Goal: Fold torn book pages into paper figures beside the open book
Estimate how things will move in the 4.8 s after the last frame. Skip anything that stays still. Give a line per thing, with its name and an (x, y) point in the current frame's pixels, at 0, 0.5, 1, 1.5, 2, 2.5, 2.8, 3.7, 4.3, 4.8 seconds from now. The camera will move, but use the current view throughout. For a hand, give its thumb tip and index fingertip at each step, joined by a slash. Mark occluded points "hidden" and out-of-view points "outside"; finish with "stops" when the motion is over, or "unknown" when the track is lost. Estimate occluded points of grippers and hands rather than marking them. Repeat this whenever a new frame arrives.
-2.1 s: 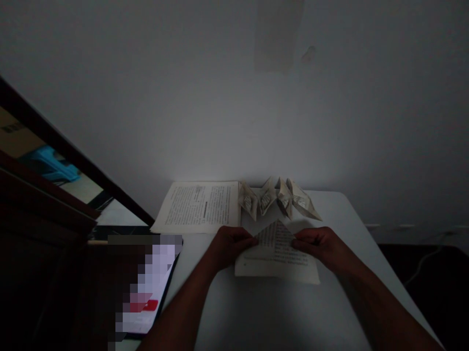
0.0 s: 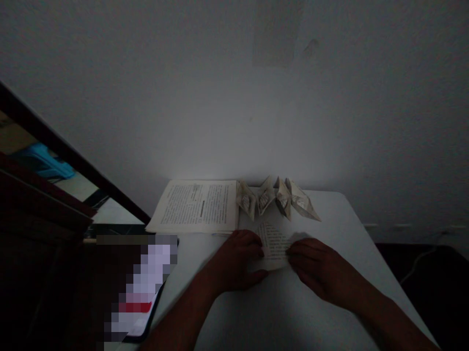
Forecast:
partly folded printed book page: (275, 251) (275, 250) (273, 248) (273, 247) (272, 247) (272, 245) (271, 246) (265, 248) (273, 247) (274, 248)
left hand: (266, 276)/(266, 261) (263, 275)/(264, 265) (260, 271)/(262, 263) (262, 258)/(260, 259) (267, 253)/(259, 253) (269, 254)/(259, 250) (267, 255)/(255, 249) (235, 257)/(227, 256) (269, 256)/(264, 257) (268, 256)/(264, 255)
right hand: (297, 267)/(285, 265) (292, 260)/(293, 266) (286, 265)/(283, 264) (284, 256)/(282, 254) (281, 251)/(281, 249) (273, 251)/(280, 250) (274, 252)/(278, 247) (274, 251)/(279, 247) (274, 251)/(277, 244) (284, 252)/(286, 241)

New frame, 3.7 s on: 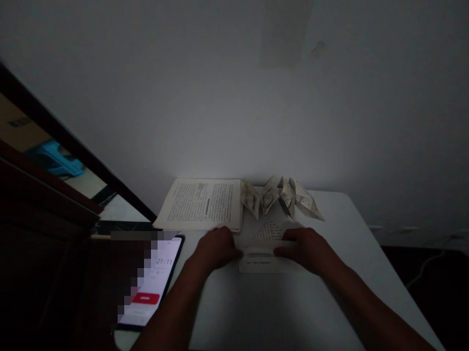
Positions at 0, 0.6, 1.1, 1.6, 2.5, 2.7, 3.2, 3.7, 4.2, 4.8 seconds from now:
partly folded printed book page: (268, 246) (277, 245) (278, 246) (280, 248) (284, 247) (282, 238) (282, 259) (275, 264) (264, 261) (262, 263)
left hand: (239, 254)/(231, 253) (273, 254)/(268, 255) (271, 254)/(267, 253) (271, 254)/(267, 254) (272, 255)/(272, 255) (264, 241)/(260, 234) (268, 252)/(264, 255) (263, 278)/(261, 274) (252, 274)/(254, 276) (225, 269)/(232, 262)
right hand: (278, 249)/(282, 245) (277, 249)/(281, 242) (287, 251)/(290, 240) (310, 252)/(316, 248) (299, 253)/(303, 252) (306, 246)/(311, 246) (301, 266)/(296, 263) (288, 273)/(284, 264) (277, 293)/(272, 271) (280, 291)/(273, 269)

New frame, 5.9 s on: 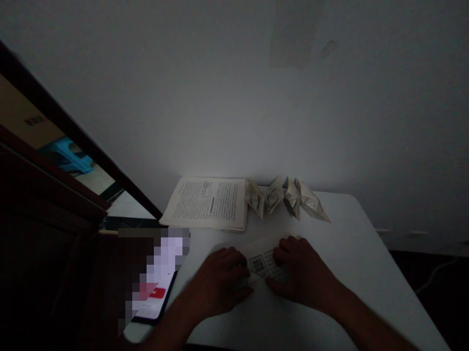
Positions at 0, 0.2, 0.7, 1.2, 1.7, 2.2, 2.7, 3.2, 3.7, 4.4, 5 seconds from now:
partly folded printed book page: (266, 261) (266, 260) (263, 258) (261, 258) (261, 254) (263, 252) stops
left hand: (250, 289)/(249, 280) (249, 281)/(248, 285) (248, 287)/(255, 268) (246, 280)/(250, 268) (251, 272)/(251, 274) (251, 259)/(252, 259) (254, 255)/(248, 248) (245, 254)/(246, 252) (251, 280)/(262, 268) (250, 277)/(258, 261) (248, 271)/(251, 255)
right hand: (273, 282)/(278, 268) (273, 281)/(278, 267) (270, 282)/(270, 270) (269, 279)/(269, 269) (265, 268)/(269, 269) (265, 271)/(268, 273) (267, 267)/(264, 268) (266, 269)/(257, 268) (266, 266)/(260, 263) (266, 265)/(259, 262) (271, 267)/(259, 262)

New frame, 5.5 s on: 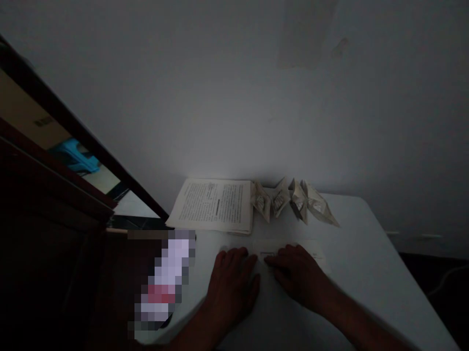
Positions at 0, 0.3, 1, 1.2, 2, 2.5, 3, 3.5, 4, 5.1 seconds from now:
partly folded printed book page: (267, 253) (268, 252) (268, 252) (268, 251) (269, 252) (270, 252) (270, 252) (268, 252) (275, 264) (299, 267)
left hand: (256, 276)/(257, 259) (255, 276)/(257, 259) (256, 276)/(258, 258) (256, 277)/(259, 260) (256, 281)/(267, 268) (257, 280)/(267, 267) (257, 280)/(267, 264) (254, 281)/(266, 263) (256, 280)/(263, 264) (297, 263)/(296, 264)
right hand: (278, 271)/(266, 267) (278, 272)/(266, 265) (277, 269)/(266, 266) (277, 269)/(266, 265) (278, 268)/(266, 265) (277, 267)/(266, 264) (280, 267)/(266, 257) (280, 267)/(265, 257) (284, 262)/(270, 252) (317, 233)/(309, 231)

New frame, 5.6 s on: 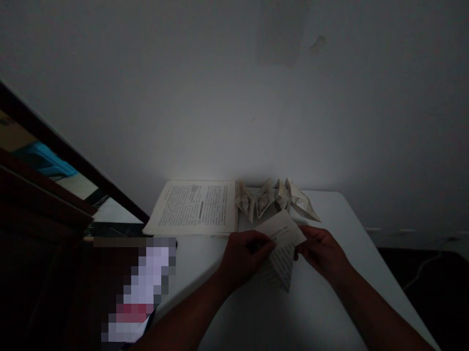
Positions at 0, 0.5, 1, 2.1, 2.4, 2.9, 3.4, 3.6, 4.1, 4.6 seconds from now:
partly folded printed book page: (279, 248) (281, 248) (280, 245) (274, 289) (273, 287) (272, 289) (272, 287) (273, 286) (275, 299) (271, 272)
left hand: (272, 246)/(271, 247) (272, 246)/(272, 245) (274, 249)/(273, 249) (282, 258)/(279, 266) (278, 256)/(278, 261) (282, 262)/(280, 265) (278, 257)/(273, 262) (278, 256)/(272, 261) (279, 258)/(274, 257) (264, 237)/(259, 232)
right hand: (297, 241)/(289, 236) (299, 237)/(287, 234) (293, 233)/(292, 240) (280, 256)/(286, 257) (285, 247)/(291, 265) (283, 253)/(290, 263) (281, 257)/(293, 268) (283, 255)/(293, 269) (281, 261)/(293, 273) (288, 264)/(295, 267)

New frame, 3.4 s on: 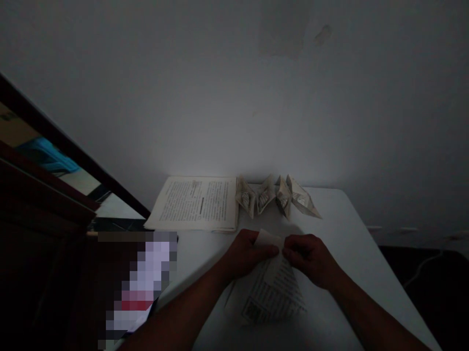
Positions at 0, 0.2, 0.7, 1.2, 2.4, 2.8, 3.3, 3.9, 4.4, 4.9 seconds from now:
partly folded printed book page: (272, 282) (272, 281) (274, 293) (271, 267) (268, 270) (267, 266) (268, 263) (269, 256) stops
left hand: (278, 252)/(273, 257) (278, 251)/(272, 257) (280, 253)/(274, 252) (264, 232)/(259, 228) (246, 298)/(255, 269) (254, 290)/(254, 276) (254, 285)/(253, 278) (247, 268)/(250, 272) (252, 263)/(250, 259) (253, 261)/(251, 256)
right hand: (281, 253)/(293, 264) (283, 251)/(293, 264) (281, 256)/(293, 268) (288, 260)/(295, 263) (300, 309)/(284, 269) (301, 297)/(285, 280) (300, 293)/(288, 289) (293, 277)/(287, 278) (285, 262)/(281, 263) (283, 260)/(280, 263)

